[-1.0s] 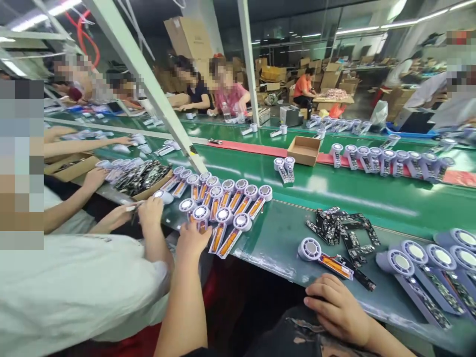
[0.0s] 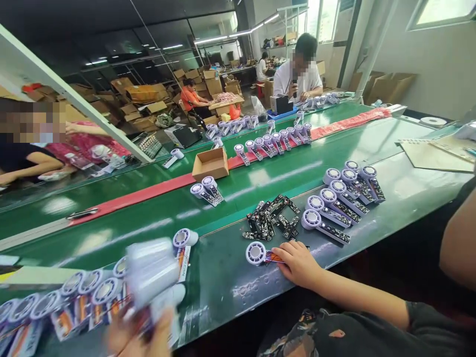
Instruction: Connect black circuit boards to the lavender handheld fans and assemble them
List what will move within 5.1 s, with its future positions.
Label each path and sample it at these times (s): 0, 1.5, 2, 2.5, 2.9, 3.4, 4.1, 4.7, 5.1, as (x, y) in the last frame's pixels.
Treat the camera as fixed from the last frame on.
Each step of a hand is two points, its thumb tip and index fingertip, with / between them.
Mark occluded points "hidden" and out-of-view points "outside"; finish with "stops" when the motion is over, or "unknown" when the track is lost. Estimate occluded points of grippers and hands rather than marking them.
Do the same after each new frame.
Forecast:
lavender handheld fan: (263, 255) (260, 256) (263, 250) (268, 241) (271, 235) (268, 242) (269, 242) (270, 243) (274, 288)
pair of lavender fans: (151, 283) (218, 256) stops
pair of lavender fans: hidden hidden (145, 322) (233, 256) (237, 228) (241, 230) stops
lavender handheld fan: (106, 300) (106, 300) (106, 300) (106, 300) (106, 300) (107, 293) (141, 270) (151, 275) (155, 273)
right hand: (278, 263)/(271, 252) (278, 265)/(271, 255) (277, 258)/(271, 247) (279, 250)/(276, 239) (280, 249)/(280, 236) (279, 252)/(278, 239) (280, 251)/(278, 239) (284, 253)/(279, 243) (288, 286)/(280, 273)

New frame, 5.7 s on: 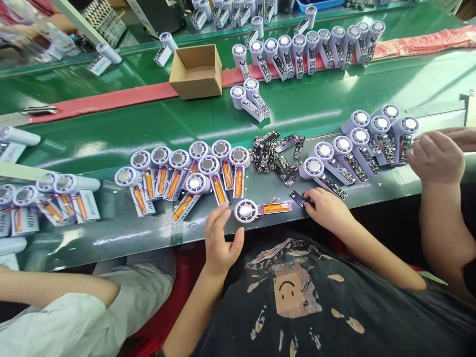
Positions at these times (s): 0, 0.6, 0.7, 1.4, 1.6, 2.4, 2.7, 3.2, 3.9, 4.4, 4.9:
lavender handheld fan: (257, 209) (257, 209) (257, 209) (253, 211) (251, 208) (248, 209) (248, 209) (247, 210) (248, 209) (248, 209) (253, 213)
black circuit board: (300, 200) (262, 235) (259, 232) (245, 231) (247, 229) (238, 228) (239, 229) (244, 233) stops
left hand: (240, 228)/(233, 213) (258, 237)/(256, 231) (247, 235)/(244, 234) (253, 232)/(250, 232) (256, 226)/(256, 221) (249, 222)/(248, 227) (245, 230)/(248, 226) (247, 236)/(243, 225) (247, 237)/(244, 221) (254, 241)/(247, 222) (251, 239)/(247, 223)
right hand: (304, 203)/(304, 198) (271, 243)/(264, 238) (269, 238)/(262, 231) (260, 216)/(259, 217) (260, 217)/(257, 219) (253, 223)/(251, 224) (254, 219)/(256, 224) (255, 220)/(260, 226) (252, 218)/(256, 225) (251, 220)/(256, 226) (262, 216)/(261, 208)

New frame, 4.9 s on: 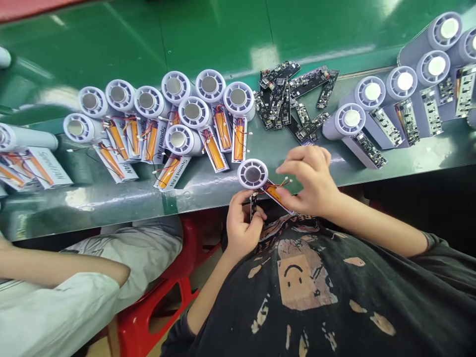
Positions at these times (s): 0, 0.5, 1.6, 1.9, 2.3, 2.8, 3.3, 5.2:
left hand: (259, 212)/(255, 193) (258, 216)/(258, 194) (271, 213)/(277, 191) (264, 211)/(263, 193) (261, 206)/(253, 195) (265, 208)/(262, 198) (263, 203)/(263, 207) (259, 198)/(261, 204)
right hand: (274, 188)/(272, 177) (286, 179)/(277, 180) (289, 187)/(279, 190) (279, 197)/(267, 203) (273, 196)/(262, 202) (270, 199)/(267, 204) (269, 200)/(265, 205) (266, 202)/(261, 201)

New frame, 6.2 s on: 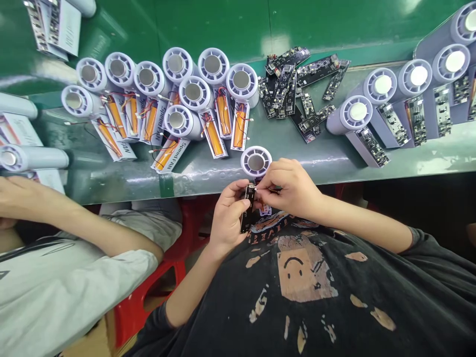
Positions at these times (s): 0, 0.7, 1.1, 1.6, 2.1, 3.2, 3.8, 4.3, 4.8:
black circuit board: (248, 208) (253, 196) (256, 195) (243, 193) (247, 205) (254, 207) (255, 200) (257, 205) (260, 214)
left hand: (251, 201)/(246, 184) (257, 198)/(253, 185) (260, 200)/(258, 186) (248, 195)/(243, 180) (257, 202)/(257, 197) (258, 199)/(248, 186) (258, 197)/(253, 188) (262, 202)/(260, 193) (252, 203)/(254, 201)
right hand: (260, 187)/(262, 193) (263, 183)/(268, 192) (263, 184)/(270, 194) (274, 194)/(266, 189) (265, 194)/(255, 197) (263, 187)/(264, 195) (260, 184)/(263, 194) (262, 187)/(263, 193) (261, 217)/(268, 208)

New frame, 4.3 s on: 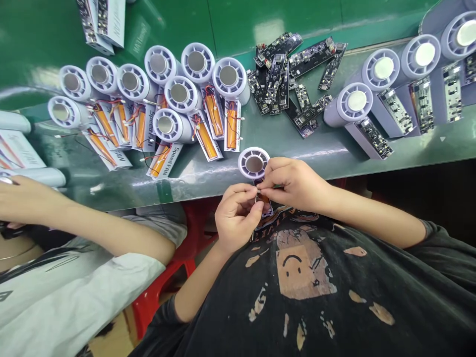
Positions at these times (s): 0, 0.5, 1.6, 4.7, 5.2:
lavender handheld fan: (257, 172) (257, 174) (266, 157) (270, 138) (269, 138)
black circuit board: (255, 206) (259, 215) (286, 178) (288, 163) (288, 158)
left hand: (260, 203)/(257, 194) (251, 204)/(252, 203) (261, 173)/(267, 170) unknown
right hand: (260, 188)/(261, 194) (260, 218)/(267, 207) (283, 180)/(279, 178) (283, 180)/(279, 152) (281, 178)/(278, 153)

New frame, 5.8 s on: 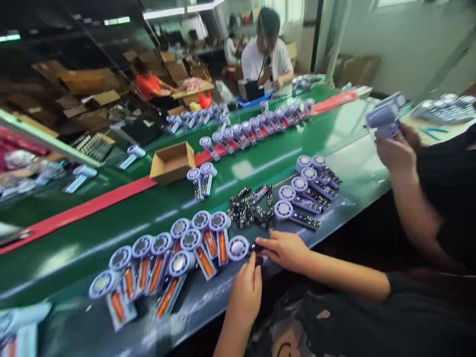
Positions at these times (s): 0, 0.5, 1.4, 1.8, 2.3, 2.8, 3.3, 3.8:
lavender handheld fan: (245, 250) (249, 254) (254, 259) stops
black circuit board: (257, 249) (261, 251) (268, 254) stops
left hand: (253, 270)/(257, 260) (245, 260)/(244, 242) (258, 260)/(256, 253) stops
right hand: (262, 257)/(255, 244) (265, 258)/(259, 248) (276, 254)/(271, 247) (273, 256)/(264, 253) (271, 256)/(262, 256) (276, 254)/(266, 254) stops

